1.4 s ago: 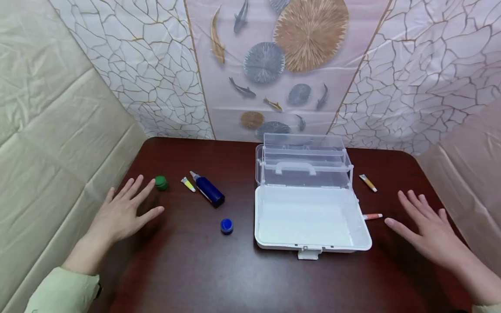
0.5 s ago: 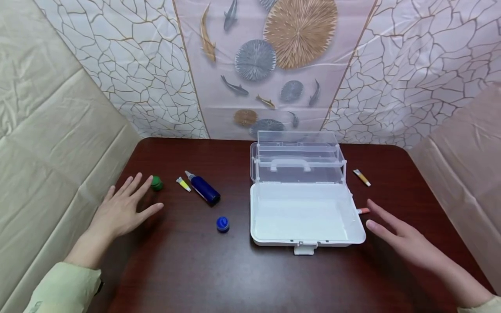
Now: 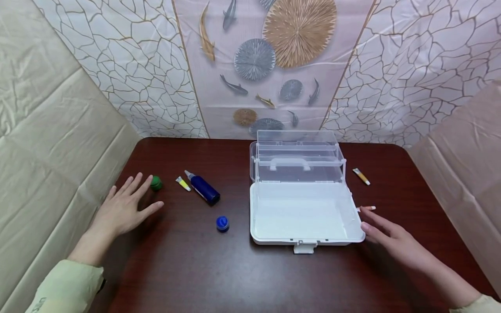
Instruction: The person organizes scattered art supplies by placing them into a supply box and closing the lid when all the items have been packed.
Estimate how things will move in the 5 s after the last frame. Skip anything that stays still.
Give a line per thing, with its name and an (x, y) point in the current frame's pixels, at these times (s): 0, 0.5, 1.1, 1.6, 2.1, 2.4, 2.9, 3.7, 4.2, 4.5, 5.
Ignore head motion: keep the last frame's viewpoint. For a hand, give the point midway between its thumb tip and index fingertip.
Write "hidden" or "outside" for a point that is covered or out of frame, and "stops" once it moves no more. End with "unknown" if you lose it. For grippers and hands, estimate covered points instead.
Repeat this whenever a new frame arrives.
small green paint jar: (156, 183) (156, 183) (156, 183) (156, 183) (156, 183) (156, 183) (156, 183) (153, 181) (156, 182) (161, 181) (170, 177)
left hand: (164, 188) (164, 190) (164, 189) (162, 183) (161, 179) (161, 179) (161, 180) (161, 180) (163, 181) (168, 180) (177, 176)

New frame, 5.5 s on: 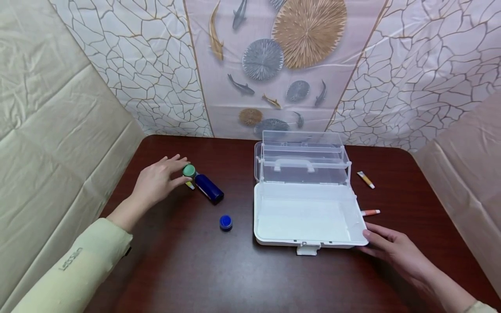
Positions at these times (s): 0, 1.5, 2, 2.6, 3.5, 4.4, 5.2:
small green paint jar: (189, 171) (255, 155) (270, 151) (277, 150) (282, 152) stops
left hand: (197, 171) (262, 156) (277, 154) (283, 152) (288, 153) (287, 150) (249, 150)

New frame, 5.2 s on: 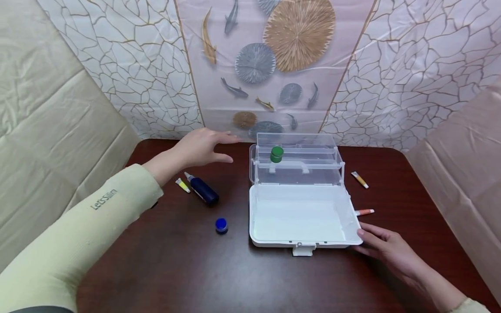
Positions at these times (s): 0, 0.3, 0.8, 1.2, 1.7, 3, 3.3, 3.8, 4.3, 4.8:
left hand: (242, 152) (217, 156) (191, 168) (185, 179) (185, 186) (188, 188) (188, 188) (188, 190) (186, 190) (189, 179)

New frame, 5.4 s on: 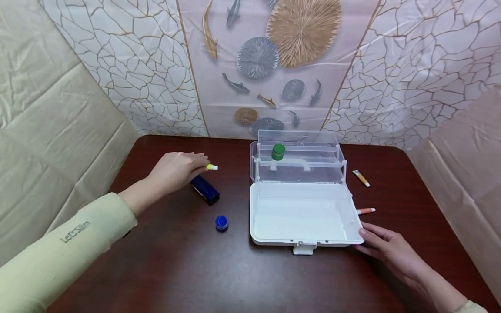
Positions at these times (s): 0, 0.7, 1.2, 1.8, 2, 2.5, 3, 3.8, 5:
yellow paint tube: (210, 167) (251, 171) (277, 179) (284, 181) (284, 181) (285, 184) (283, 185) (278, 185) (278, 185)
left hand: (215, 168) (254, 171) (278, 182) (286, 183) (286, 184) (285, 186) (284, 187) (282, 185) (223, 168)

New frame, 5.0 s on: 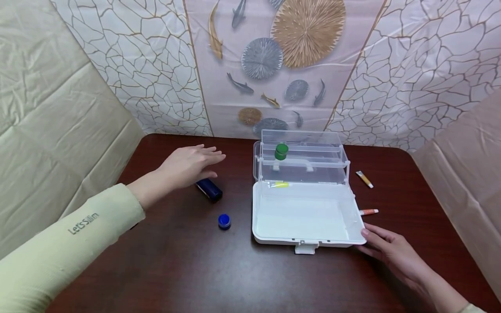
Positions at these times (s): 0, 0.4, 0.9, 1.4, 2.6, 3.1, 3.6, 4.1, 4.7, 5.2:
dark blue bottle with nozzle: (209, 190) (209, 190) (209, 190) (208, 186) (206, 183) (207, 184) (212, 181) (230, 183) (269, 201) (294, 216)
left hand: (226, 166) (216, 176) (213, 185) (214, 186) (215, 186) (214, 187) (218, 181) (241, 184) (271, 200) (290, 216)

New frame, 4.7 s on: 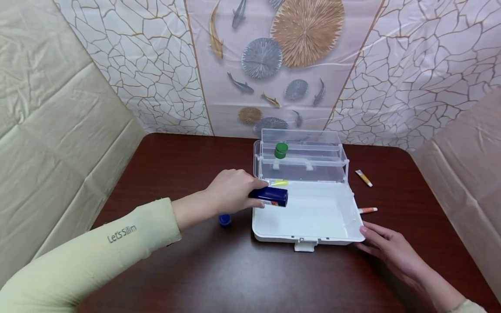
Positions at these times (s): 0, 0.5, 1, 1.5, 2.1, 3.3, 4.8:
dark blue bottle with nozzle: (267, 195) (290, 210) (300, 222) (300, 220) (301, 221) (298, 221) (288, 220)
left hand: (270, 198) (289, 214) (295, 224) (296, 224) (297, 224) (294, 222) (247, 193)

